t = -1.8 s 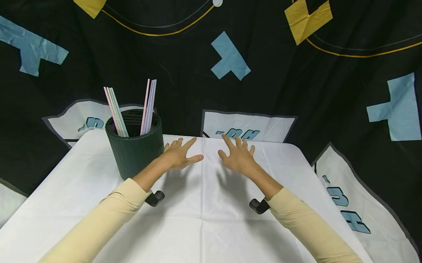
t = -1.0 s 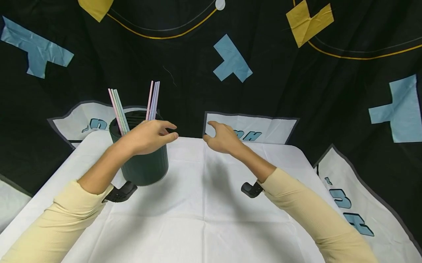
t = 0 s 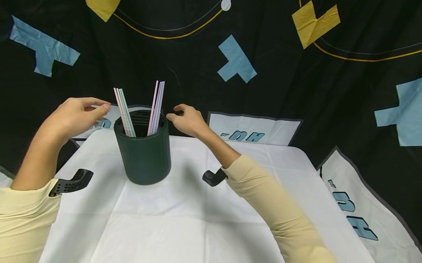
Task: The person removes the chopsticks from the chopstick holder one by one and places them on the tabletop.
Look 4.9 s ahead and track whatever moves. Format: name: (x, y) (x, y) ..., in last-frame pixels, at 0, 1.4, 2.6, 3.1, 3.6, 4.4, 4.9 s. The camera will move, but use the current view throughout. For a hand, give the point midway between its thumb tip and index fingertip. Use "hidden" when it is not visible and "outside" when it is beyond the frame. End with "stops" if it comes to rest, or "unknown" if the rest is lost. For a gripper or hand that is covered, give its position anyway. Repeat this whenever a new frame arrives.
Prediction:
dark green chopstick holder: (144, 149) (145, 148) (156, 150) (174, 151) (194, 152) (207, 152) (209, 152)
left hand: (108, 104) (124, 122) (137, 123) (157, 126) (178, 126) (193, 126) (194, 127)
right hand: (173, 112) (164, 120) (177, 123) (196, 126) (215, 127) (229, 128) (230, 128)

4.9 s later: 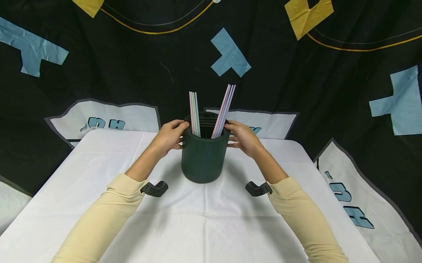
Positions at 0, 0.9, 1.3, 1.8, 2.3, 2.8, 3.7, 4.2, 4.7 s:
lavender straw-like chopstick: (226, 115) (226, 115) (226, 115) (226, 115) (226, 115) (226, 115) (230, 113) (232, 106) (252, 83)
right hand: (225, 124) (226, 124) (225, 124) (226, 124) (234, 114) (227, 117) (227, 117) (231, 105) (254, 78)

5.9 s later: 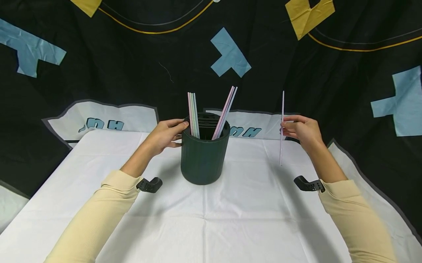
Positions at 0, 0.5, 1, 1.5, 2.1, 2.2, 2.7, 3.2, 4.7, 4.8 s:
lavender straw-like chopstick: (282, 130) (286, 150) (286, 162) (287, 167) (287, 170) stops
right hand: (284, 120) (286, 141) (285, 153) (286, 159) (287, 162) (287, 163) (286, 164) (284, 163) (279, 149) (275, 145)

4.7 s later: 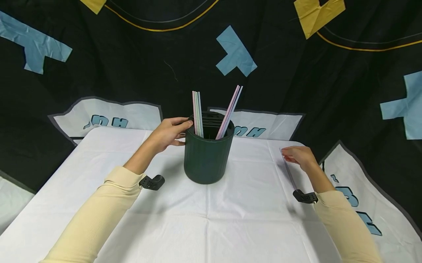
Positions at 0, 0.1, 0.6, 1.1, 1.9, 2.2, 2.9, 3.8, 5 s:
light blue straw-like chopstick: (231, 115) (231, 115) (231, 115) (231, 115) (231, 116) (231, 116) (231, 114) (241, 100) (267, 116)
right hand: (284, 150) (280, 146) (256, 126) (235, 116) (230, 119) (231, 118) (232, 115) (244, 97) (272, 105)

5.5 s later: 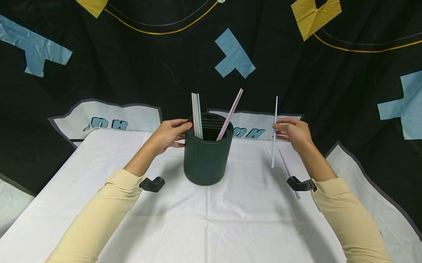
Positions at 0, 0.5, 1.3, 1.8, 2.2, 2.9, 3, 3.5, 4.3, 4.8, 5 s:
light blue straw-like chopstick: (274, 134) (280, 149) (284, 166) (284, 170) stops
right hand: (277, 123) (281, 140) (283, 156) (284, 159) (284, 164) (283, 163) (283, 163) (284, 164) (283, 156) (263, 135) (252, 129)

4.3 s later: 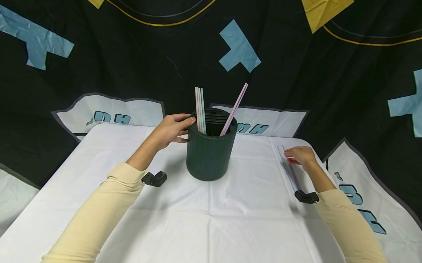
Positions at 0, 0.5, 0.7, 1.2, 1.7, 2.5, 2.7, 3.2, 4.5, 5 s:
pinkish purple straw-like chopstick: (234, 112) (234, 112) (234, 112) (234, 112) (234, 112) (234, 112) (234, 112) (242, 107) (270, 116) (272, 131)
right hand: (287, 153) (267, 131) (256, 125) (242, 116) (235, 118) (234, 116) (235, 115) (244, 106) (276, 106) (276, 120)

